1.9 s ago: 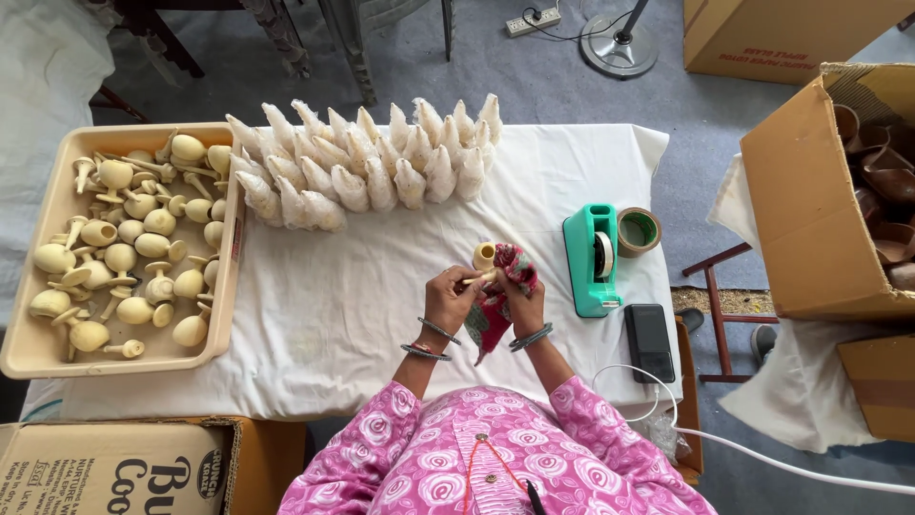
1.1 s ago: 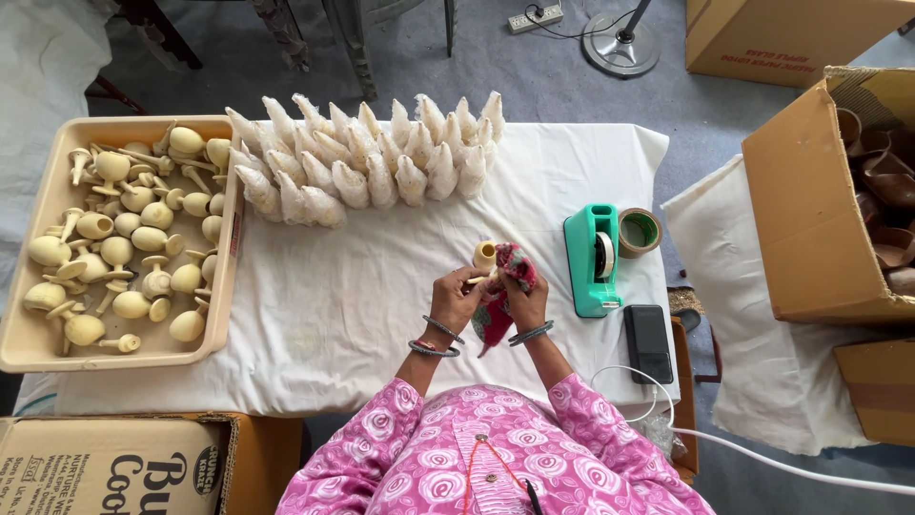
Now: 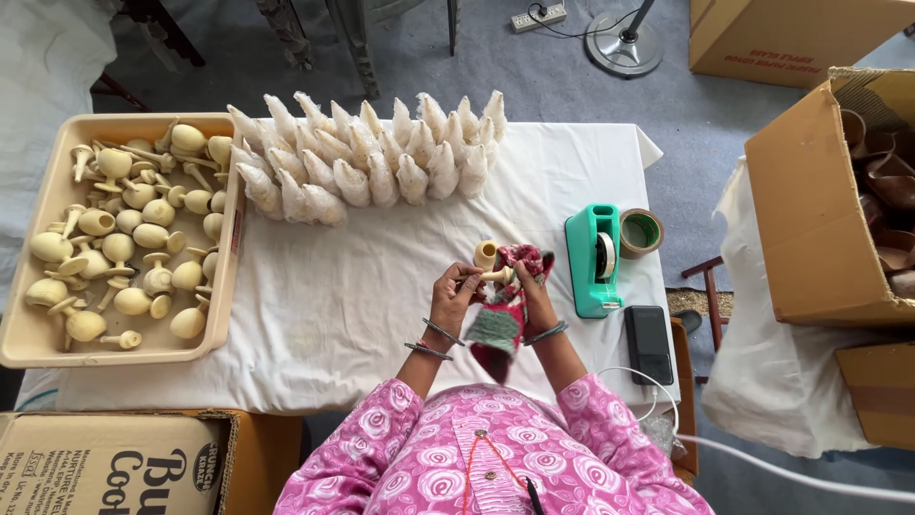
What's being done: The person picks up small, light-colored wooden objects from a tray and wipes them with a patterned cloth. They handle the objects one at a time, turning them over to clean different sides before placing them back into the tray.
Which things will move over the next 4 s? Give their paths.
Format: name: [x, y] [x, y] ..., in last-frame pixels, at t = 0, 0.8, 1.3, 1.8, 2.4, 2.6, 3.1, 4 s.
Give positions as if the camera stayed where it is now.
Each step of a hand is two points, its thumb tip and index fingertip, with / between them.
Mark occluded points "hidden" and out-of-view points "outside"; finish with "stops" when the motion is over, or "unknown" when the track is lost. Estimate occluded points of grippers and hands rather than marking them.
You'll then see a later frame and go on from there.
red patterned cloth: [505, 308] [501, 312] [500, 293] [496, 294] [515, 285] [512, 291] [518, 288] [492, 306]
pointed wooden stem: [495, 275] [475, 271] [482, 288] [484, 290] [493, 285] [499, 288] [500, 281] [500, 270]
left hand: [480, 276]/[483, 273] [483, 269]/[487, 263] [490, 288]/[484, 286] [480, 280]/[487, 293] [494, 297]/[483, 278] [492, 293]/[494, 296] [490, 284]/[495, 289] [491, 281]/[490, 282]
right hand: [517, 263]/[504, 263] [505, 282]/[505, 282] [488, 275]/[487, 274] [490, 280]/[487, 284] [509, 268]/[509, 265] [517, 266]/[517, 263] [522, 259]/[523, 256] [497, 282]/[487, 285]

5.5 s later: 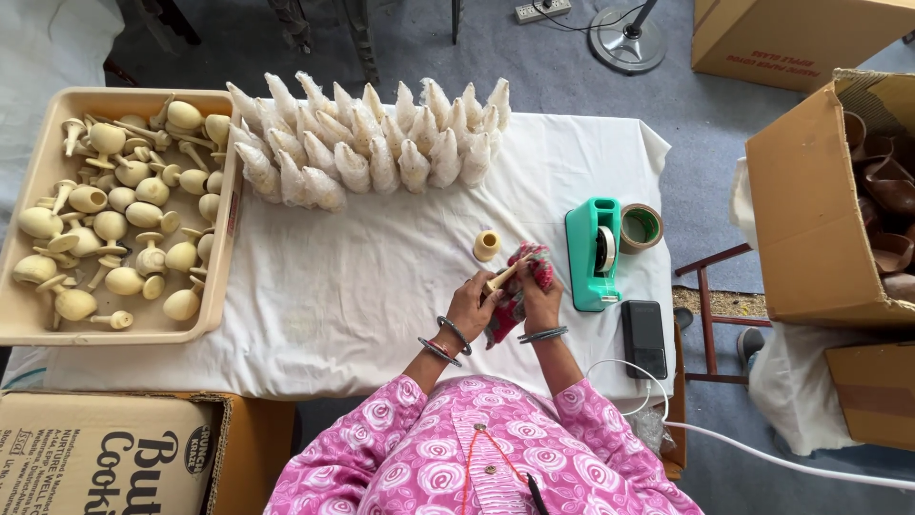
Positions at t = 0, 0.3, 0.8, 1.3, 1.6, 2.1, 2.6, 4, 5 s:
red patterned cloth: [518, 292] [521, 291] [541, 282] [496, 319] [516, 320] [537, 314] stops
wooden goblet-shaped base: [486, 245] [486, 245] [486, 245] [486, 245] [486, 245] [486, 245] [487, 243] [493, 240] [499, 280]
pointed wooden stem: [505, 276] [505, 283] [474, 278] [472, 273] [480, 279] [484, 280] [504, 234] [501, 232] [516, 271]
left hand: [500, 290]/[494, 276] [497, 289]/[503, 292] [485, 281]/[479, 281] [483, 279]/[484, 280] [482, 275]/[483, 277] [492, 280]/[486, 279] [500, 264]/[478, 227] [508, 253]/[493, 235] [522, 297]/[511, 279]
right hand: [522, 262]/[517, 261] [521, 266]/[519, 268] [542, 257]/[543, 254] [487, 295]/[485, 287] [519, 277]/[516, 286] [487, 298]/[489, 283] [500, 237]/[503, 228] [496, 239]/[499, 225] [542, 209]/[537, 245]

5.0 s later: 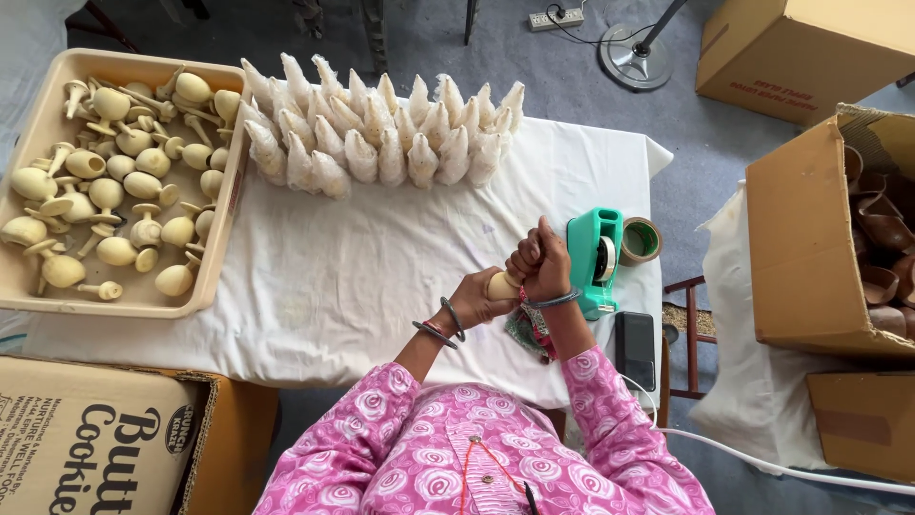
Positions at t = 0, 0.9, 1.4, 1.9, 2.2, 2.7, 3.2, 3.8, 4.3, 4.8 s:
wooden goblet-shaped base: [500, 286] [498, 287] [501, 278] [496, 282] [491, 268] [490, 273] [480, 255] stops
pointed wooden stem: [516, 278] [510, 282] [513, 273] [519, 259] [522, 252] [515, 254] [546, 255] [456, 254] hidden hidden
pointed wooden stem: [101, 290] [101, 290] [101, 290] [101, 290] [101, 290] [101, 290] [101, 290] [101, 290] [101, 290] [203, 255]
left hand: [519, 304]/[509, 285] [519, 306]/[503, 278] [512, 299]/[501, 265] [519, 301]/[506, 268] [507, 285]/[490, 255] [513, 289]/[493, 258] [497, 272]/[484, 242] [484, 252]/[475, 236] [167, 226]/[164, 236] [142, 286]/[142, 292]
right hand: [547, 218]/[540, 254] [557, 228]/[541, 259] [565, 237]/[545, 260] [509, 273]/[499, 254] [507, 258]/[505, 246] [500, 266]/[498, 253] [538, 260]/[537, 261] [480, 266]/[482, 265] [494, 244]/[506, 228] [513, 266]/[526, 253]

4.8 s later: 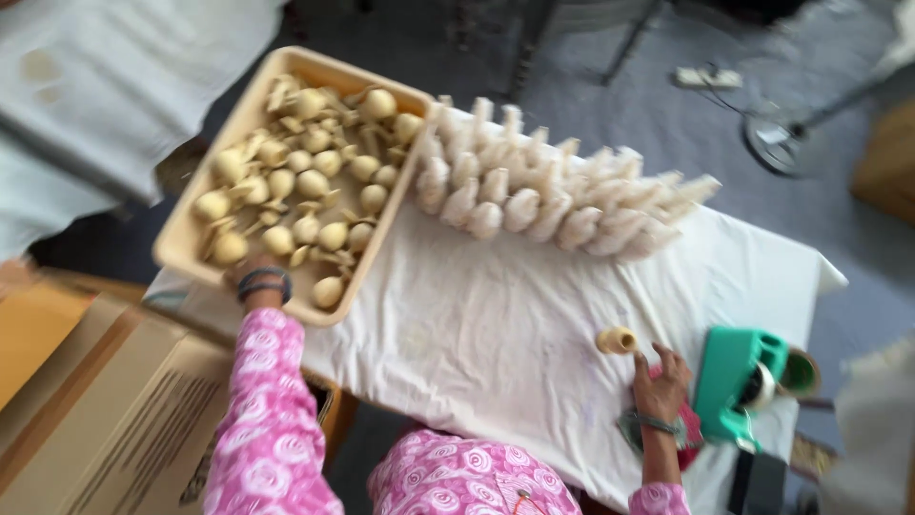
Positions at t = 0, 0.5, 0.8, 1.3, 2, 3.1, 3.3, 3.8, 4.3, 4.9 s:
red patterned cloth: [659, 429] [649, 384] [646, 392] [639, 381] [624, 387] [658, 405] [652, 412] stops
pointed wooden stem: [342, 269] [462, 263] [545, 259] [657, 342] [647, 341] [632, 324] [638, 343] [630, 326] [626, 330] [621, 327]
left hand: [270, 267]/[267, 272] [305, 240]/[303, 234] [540, 281]/[533, 267] [636, 353]/[637, 323] [635, 348]/[639, 343] [630, 335]/[642, 333] [636, 342]/[646, 335] [615, 351]/[611, 307] [622, 340]/[618, 316] [618, 344]/[617, 311]
right hand: [638, 354]/[655, 344] [635, 377]/[657, 361] [649, 383]/[659, 369] [642, 342]/[639, 338] [635, 356]/[628, 351] [671, 374]/[695, 361] [639, 366]/[640, 343] [620, 335]/[629, 317] [612, 339]/[623, 319] [623, 336]/[626, 320]

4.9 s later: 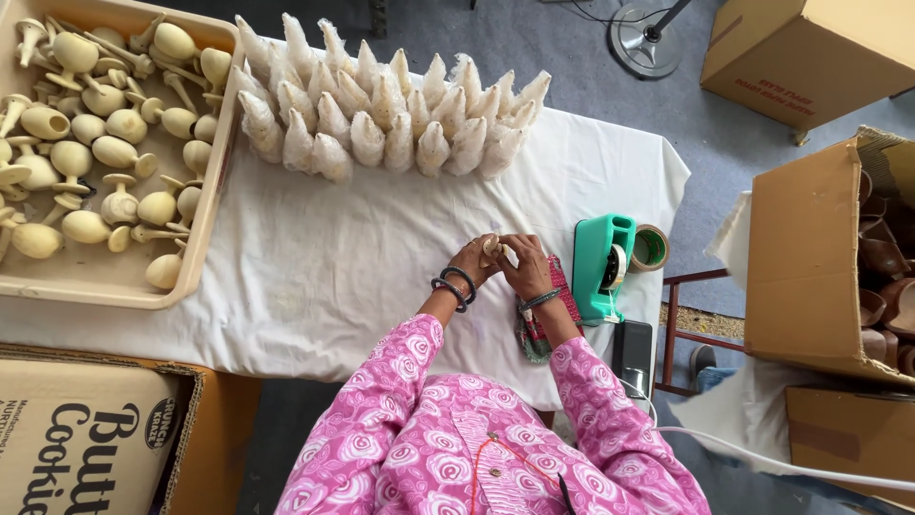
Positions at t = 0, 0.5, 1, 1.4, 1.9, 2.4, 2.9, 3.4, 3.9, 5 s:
wooden goblet-shaped base: [490, 253] [493, 253] [498, 249] [500, 248] [522, 274] [517, 281] [520, 282] [520, 281] [512, 283] [498, 296]
pointed wooden stem: [495, 248] [507, 244] [513, 245] [526, 242] [540, 267] [535, 262] [554, 262] [540, 277] [537, 277] [470, 249]
left hand: [502, 266]/[496, 235] [505, 268]/[496, 237] [508, 266]/[498, 240] [506, 263]/[494, 243] [532, 280]/[518, 259] [534, 301]/[537, 279] [547, 315]/[547, 289] [532, 285]/[516, 268] [535, 309]/[533, 285] [501, 238]/[511, 281]
right hand: [497, 255]/[498, 239] [502, 250]/[502, 237] [501, 249]/[506, 236] [524, 230]/[536, 210] [583, 213]/[570, 250] [573, 206]/[549, 230] [567, 230]/[552, 228] [610, 225]/[587, 266] [595, 222]/[577, 257] [476, 310]/[499, 277]

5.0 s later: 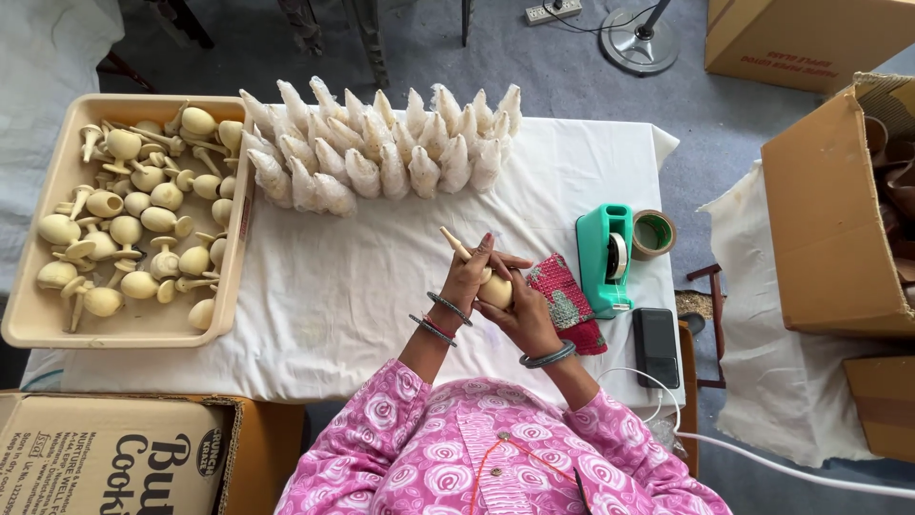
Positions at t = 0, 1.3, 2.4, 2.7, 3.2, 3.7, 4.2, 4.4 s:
red patterned cloth: [565, 302] [565, 302] [511, 274] [515, 271] [514, 267] [494, 281] [498, 300] [498, 290]
wooden goblet-shaped base: [495, 290] [472, 275] [491, 283] [492, 292] [487, 294] [479, 268] [489, 285] [486, 278]
pointed wooden stem: [462, 250] [457, 236] [512, 246] [505, 263] [501, 273] [479, 226] [502, 239] [493, 232]
left hand: [486, 235]/[502, 274] [486, 273]/[471, 254] [499, 288]/[485, 265] [487, 284]/[504, 282] [498, 291]/[506, 288] [483, 263]/[490, 254] [485, 258]/[495, 241] [466, 255]/[466, 252]
right hand: [477, 307]/[496, 275] [501, 295]/[518, 256] [507, 257]/[508, 245] [517, 252]/[511, 247] [518, 236]/[513, 234] [499, 274]/[503, 248] [497, 280]/[490, 265] [478, 287]/[490, 262]

